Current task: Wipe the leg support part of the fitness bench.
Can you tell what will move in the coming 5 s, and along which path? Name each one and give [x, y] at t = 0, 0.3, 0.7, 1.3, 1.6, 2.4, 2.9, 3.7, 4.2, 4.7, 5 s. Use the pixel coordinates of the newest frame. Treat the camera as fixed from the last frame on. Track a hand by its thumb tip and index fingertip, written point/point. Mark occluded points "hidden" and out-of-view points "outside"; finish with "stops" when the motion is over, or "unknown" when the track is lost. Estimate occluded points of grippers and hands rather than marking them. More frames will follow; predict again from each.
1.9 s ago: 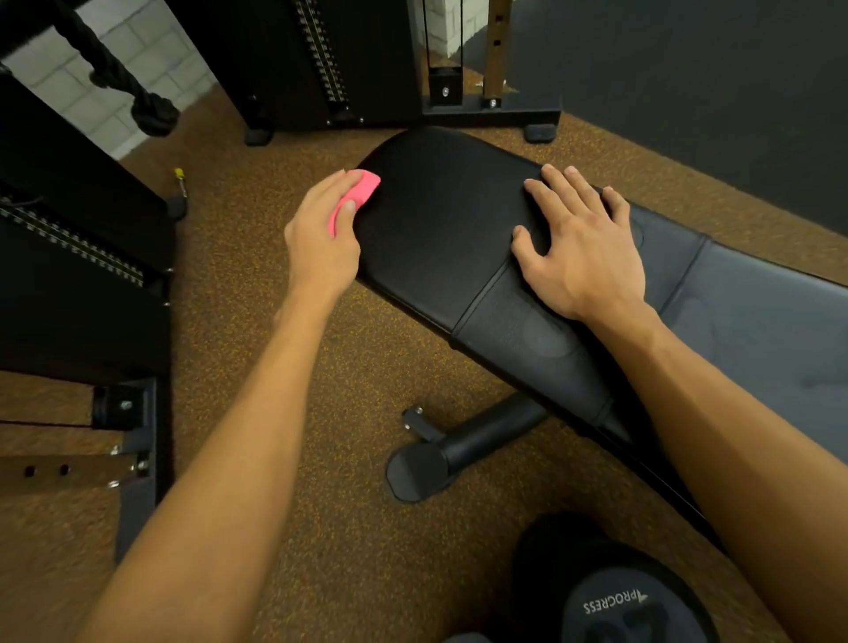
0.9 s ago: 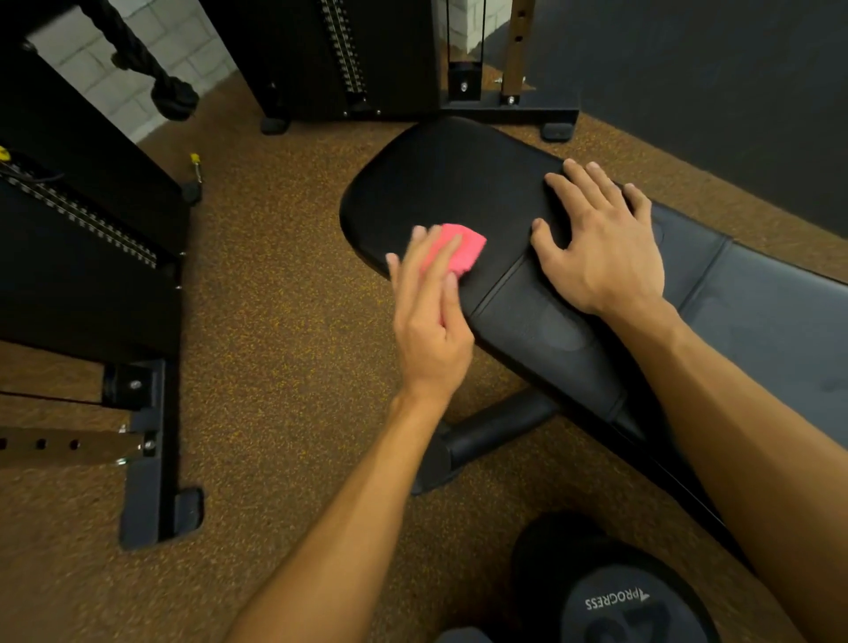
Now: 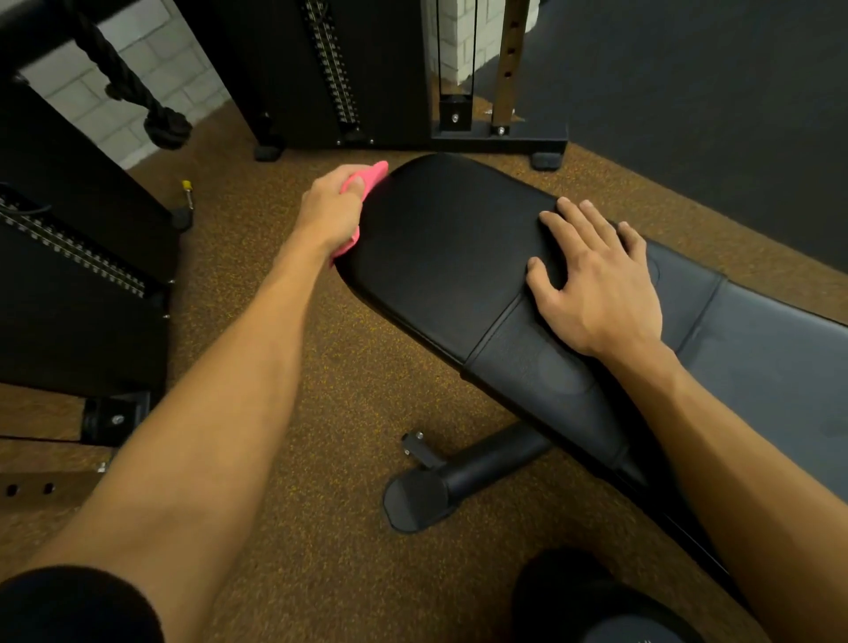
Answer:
pink towel: [360, 192] [408, 163] [516, 172] [530, 244] [511, 255] [492, 274] [492, 277] [483, 274] [510, 232] [516, 252] [545, 225]
left hand: [361, 178]/[380, 167] [419, 141]/[440, 144] [512, 166]/[527, 170] [515, 266]/[531, 220] [506, 273]/[505, 228] [498, 298]/[482, 241] [475, 291]/[464, 242] [501, 305]/[475, 240] [506, 255]/[514, 213] [506, 276]/[518, 233] [538, 244]/[544, 203]
right hand: [534, 253]/[550, 205] [534, 254]/[551, 207] [537, 256]/[552, 210] [560, 254]/[565, 228] [561, 267]/[569, 232] [562, 299]/[568, 249] [558, 295]/[559, 244] [559, 287]/[566, 230] [560, 285]/[583, 225] [561, 287]/[589, 226] [588, 258]/[601, 212]

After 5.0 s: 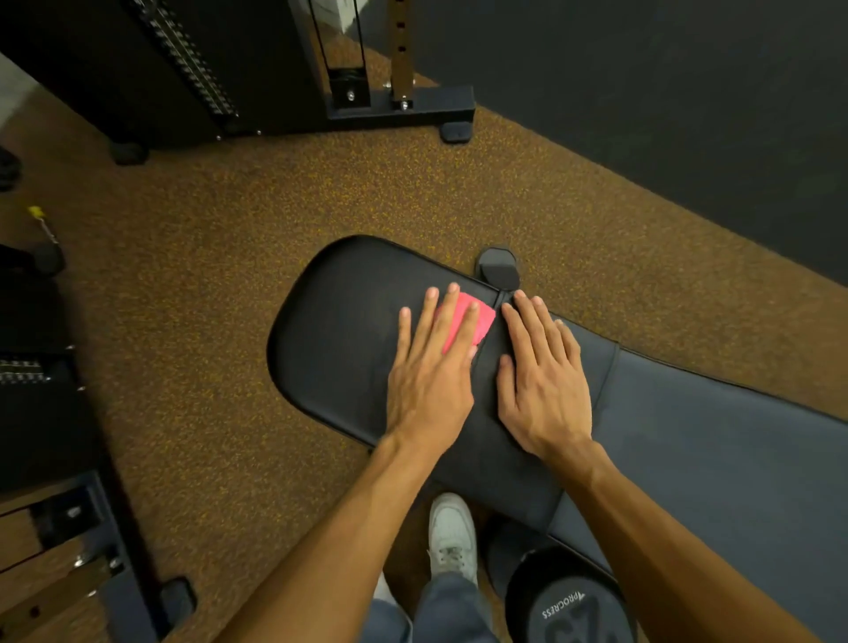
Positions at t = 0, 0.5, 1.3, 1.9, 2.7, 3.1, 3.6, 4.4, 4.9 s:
pink towel: [469, 322] [469, 311] [448, 262] [380, 270] [301, 327] [299, 395] [344, 421] [416, 449] [376, 460]
left hand: [466, 343]/[466, 299] [464, 332]/[470, 284] [445, 276]/[454, 257] [394, 230]/[399, 237] [281, 278]/[294, 276] [254, 359]/[262, 343] [274, 409]/[296, 415] [362, 445]/[391, 432] [371, 446]/[329, 418]
right hand: [509, 353]/[516, 301] [509, 353]/[521, 299] [483, 313]/[498, 277] [481, 313]/[498, 281] [482, 313]/[499, 281] [482, 313]/[500, 280] [482, 315]/[501, 279] [483, 317]/[502, 278] [474, 334]/[480, 304]

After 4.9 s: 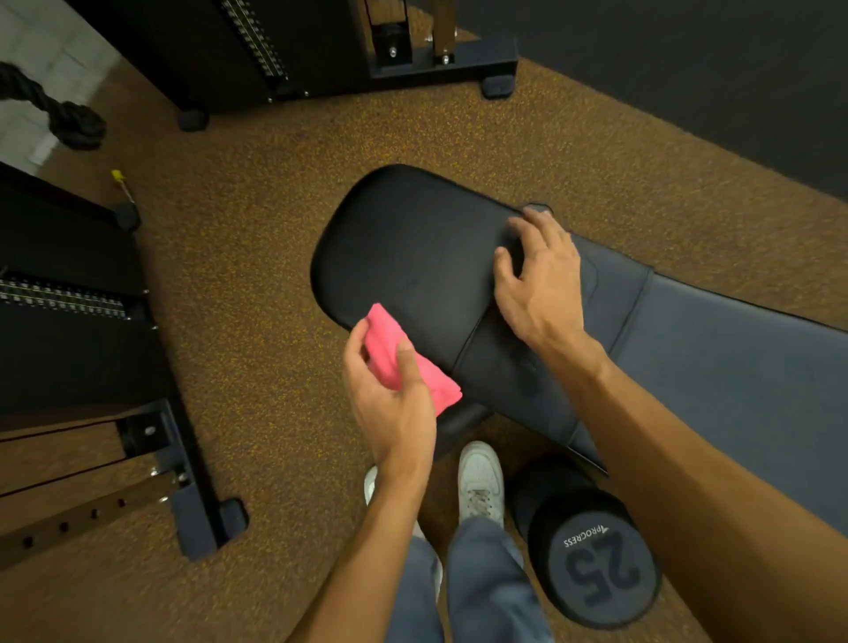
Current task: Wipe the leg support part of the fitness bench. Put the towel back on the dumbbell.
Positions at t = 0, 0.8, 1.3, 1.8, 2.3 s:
pink towel: [405, 361] [483, 488] [543, 574] [601, 587] [611, 589]
left hand: [401, 346]/[363, 321] [507, 522]/[464, 443] [542, 600]/[521, 564] [576, 604]/[551, 574] [581, 612]/[548, 575]
right hand: [502, 250]/[510, 226] [508, 460]/[511, 446] [585, 553]/[584, 526] [643, 573]/[634, 544] [665, 580]/[650, 549]

